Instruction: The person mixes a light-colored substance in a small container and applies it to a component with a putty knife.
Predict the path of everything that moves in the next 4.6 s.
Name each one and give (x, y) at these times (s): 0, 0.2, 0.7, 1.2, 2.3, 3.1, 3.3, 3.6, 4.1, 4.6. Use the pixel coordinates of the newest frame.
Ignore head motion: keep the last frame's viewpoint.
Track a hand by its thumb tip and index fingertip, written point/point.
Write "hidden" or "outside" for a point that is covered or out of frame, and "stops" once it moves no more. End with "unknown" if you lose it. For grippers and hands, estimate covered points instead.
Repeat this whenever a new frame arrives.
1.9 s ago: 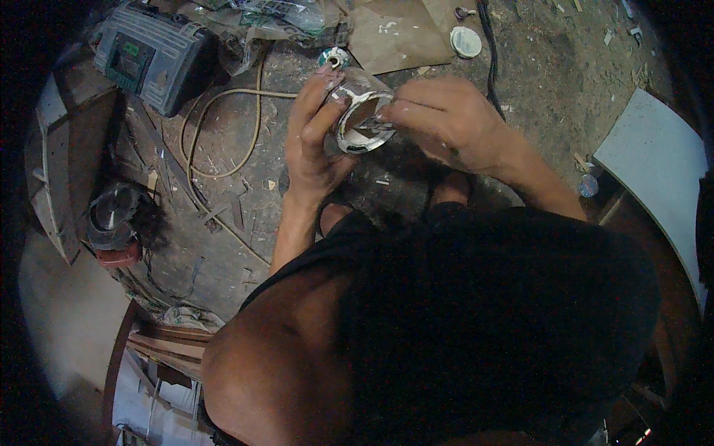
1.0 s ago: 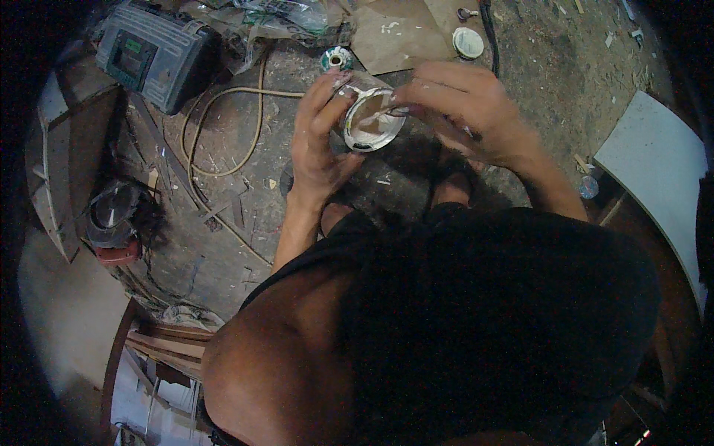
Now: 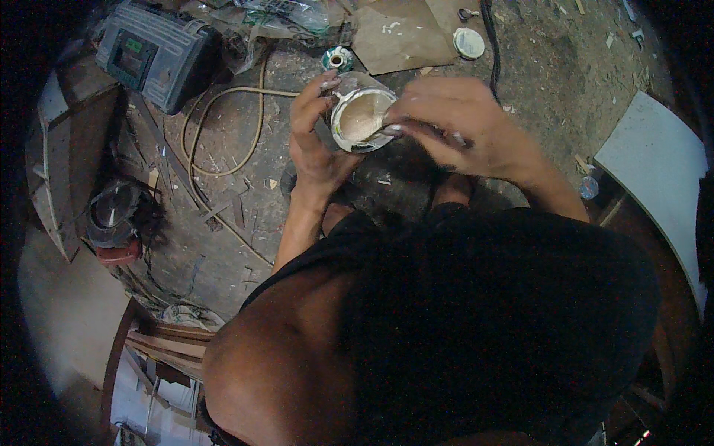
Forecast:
small tin of light-colored putty: (361, 115) (358, 120) (357, 127) (349, 134) (341, 133) (338, 125) (336, 127) (335, 126) (339, 126) (334, 122)
metal putty knife: (393, 124) (380, 121) (379, 130) (382, 135) (373, 150) (373, 140) (371, 129) (367, 146) (368, 144) (366, 134)
left hand: (383, 128)/(331, 98) (374, 121)/(334, 88) (372, 122)/(335, 97) (377, 131)/(317, 110) (374, 130)/(305, 114) (386, 133)/(296, 109) (382, 132)/(287, 111) (378, 130)/(273, 111) (385, 134)/(291, 100) (376, 127)/(283, 103)
right hand: (409, 131)/(395, 115) (403, 128)/(388, 114) (395, 137)/(385, 123) (392, 145)/(386, 129) (381, 152)/(373, 140) (374, 150)/(370, 137) (372, 141)/(370, 128) (370, 151)/(364, 142) (369, 152)/(365, 139) (372, 143)/(365, 130)

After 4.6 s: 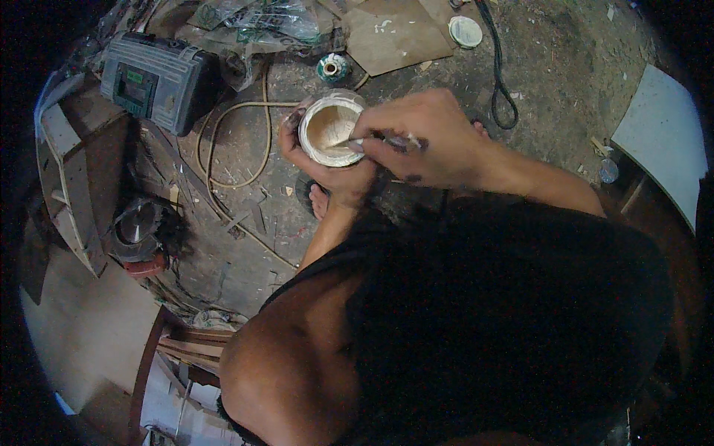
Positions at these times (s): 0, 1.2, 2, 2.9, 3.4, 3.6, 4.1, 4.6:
small tin of light-colored putty: (335, 129) (346, 128) (348, 141) (346, 136) (343, 130) (344, 132) (339, 126) (337, 121)
metal putty knife: (364, 139) (345, 131) (357, 152) (353, 133) (357, 129) (359, 128) (363, 124) (359, 109)
left hand: (378, 129)/(283, 116) (360, 162)/(336, 89) (357, 177)/(348, 99) (353, 170)/(344, 93) (350, 161)/(328, 89) (352, 162)/(334, 92) (351, 154)/(323, 96) (345, 147)/(330, 100)
right hand: (370, 147)/(362, 136) (375, 149)/(365, 143) (389, 172)/(386, 164) (387, 144)/(361, 136) (379, 129)/(359, 115) (377, 128)/(353, 112) (373, 130)/(361, 119) (368, 118)/(359, 105)

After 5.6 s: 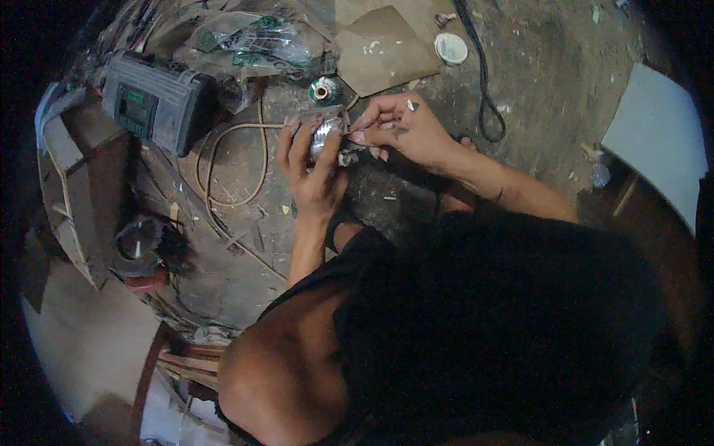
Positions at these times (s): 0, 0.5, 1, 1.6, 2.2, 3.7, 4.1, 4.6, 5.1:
small tin of light-colored putty: (329, 139) (315, 129) (337, 143) (351, 137) (353, 134) hidden (353, 136) stops
metal putty knife: (359, 132) (358, 113) (363, 77) (351, 80) (347, 87) (347, 84) (350, 81) (356, 77) (358, 72)
left hand: (333, 160)/(338, 128) (333, 147)/(282, 115) (352, 162)/(314, 117) (361, 155)/(335, 109) (364, 153)/(335, 106) unknown
right hand: (357, 138)/(358, 134) (377, 107)/(380, 101) (388, 82)/(385, 67) (385, 85)/(372, 73) (385, 96)/(368, 89) (384, 101)/(368, 93) (389, 98)/(370, 90) (391, 95)/(376, 88) (390, 89)/(382, 86)

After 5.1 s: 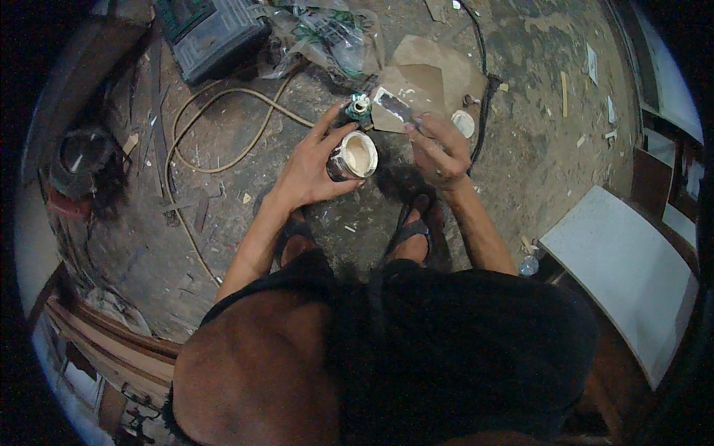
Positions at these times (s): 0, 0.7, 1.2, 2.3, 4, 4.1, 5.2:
small tin of light-colored putty: (355, 157) (350, 165) (369, 166) (355, 164) (342, 159) (342, 160) (356, 159)
metal putty knife: (396, 107) (395, 166) (380, 168) (381, 157) (400, 138) (402, 135) (374, 120)
left hand: (355, 180)/(356, 126) (353, 189)/(344, 125) (351, 187)/(372, 137) (354, 186)/(351, 135) (345, 180)/(333, 130) (345, 179)/(333, 129) (356, 181)/(355, 132)
right hand: (412, 134)/(412, 128) (432, 197)/(425, 179) (396, 199)/(388, 182) (393, 183)/(396, 167) (424, 144)/(425, 133) (427, 142)/(428, 130) (401, 153)/(395, 137)

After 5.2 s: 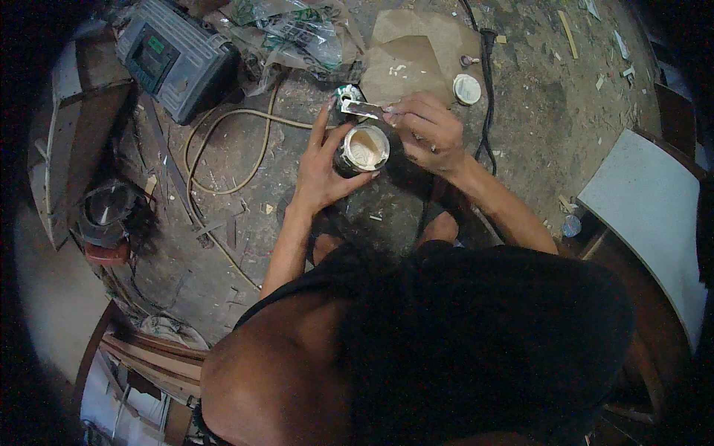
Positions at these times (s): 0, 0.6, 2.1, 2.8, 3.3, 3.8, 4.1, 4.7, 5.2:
small tin of light-colored putty: (363, 151) (362, 149) (356, 162) (343, 156) (347, 156) (360, 148) (360, 147) (352, 157) (340, 161)
metal putty knife: (366, 109) (366, 120) (390, 121) (392, 137) (397, 103) (367, 108) (375, 114) (379, 137) hidden
left hand: (368, 171)/(353, 124) (366, 169)/(350, 122) (358, 188)/(343, 127) (349, 182)/(325, 127) (352, 182)/(332, 128) (364, 170)/(349, 121) (365, 170)/(349, 122) (357, 182)/(333, 132) (352, 184)/(318, 137)
right hand: (404, 135)/(392, 121) (404, 138)/(392, 122) (422, 122)/(415, 108) (419, 130)/(411, 116) (422, 105)/(422, 96) (403, 127)/(389, 108) (405, 131)/(391, 112) (416, 143)/(408, 130) (440, 109)/(444, 86)

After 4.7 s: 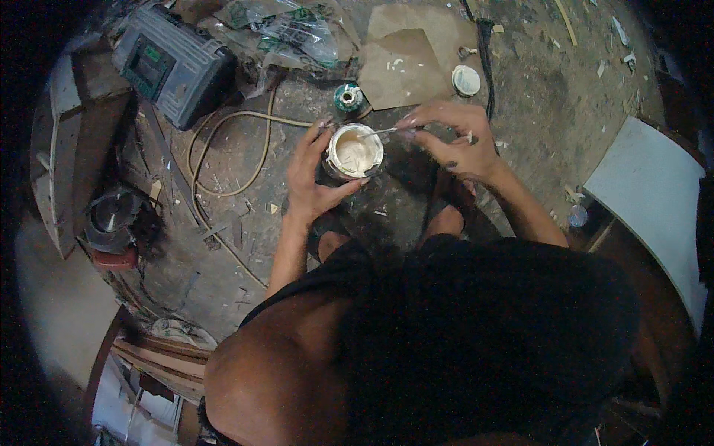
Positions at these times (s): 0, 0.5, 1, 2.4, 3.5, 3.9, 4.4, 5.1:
small tin of light-colored putty: (354, 153) (346, 156) (304, 154) (376, 166) stops
metal putty knife: (379, 132) hidden hidden (314, 151) (297, 149) (290, 149) (294, 138) (299, 128)
round tin lid with white underside: (465, 80) (465, 80) (458, 80) (376, 164) stops
small pinkish nozzle cap: (466, 51) (466, 51) (466, 51) (466, 51) (466, 51) (466, 51) (466, 51) (398, 79)
left hand: (360, 178)/(334, 129) (355, 180)/(319, 134) (319, 168)/(275, 140) (293, 157)/(286, 156) (273, 157)/(273, 156) (266, 158)/(266, 157) (276, 149)/(276, 148) (281, 157)/(275, 156)
right hand: (417, 136)/(409, 124) (441, 101)/(444, 78) (454, 90)/(463, 58) (394, 183)/(395, 151) (377, 190)/(359, 149) (372, 167)/(371, 133) (394, 145)/(405, 117) (409, 88)/(400, 69)

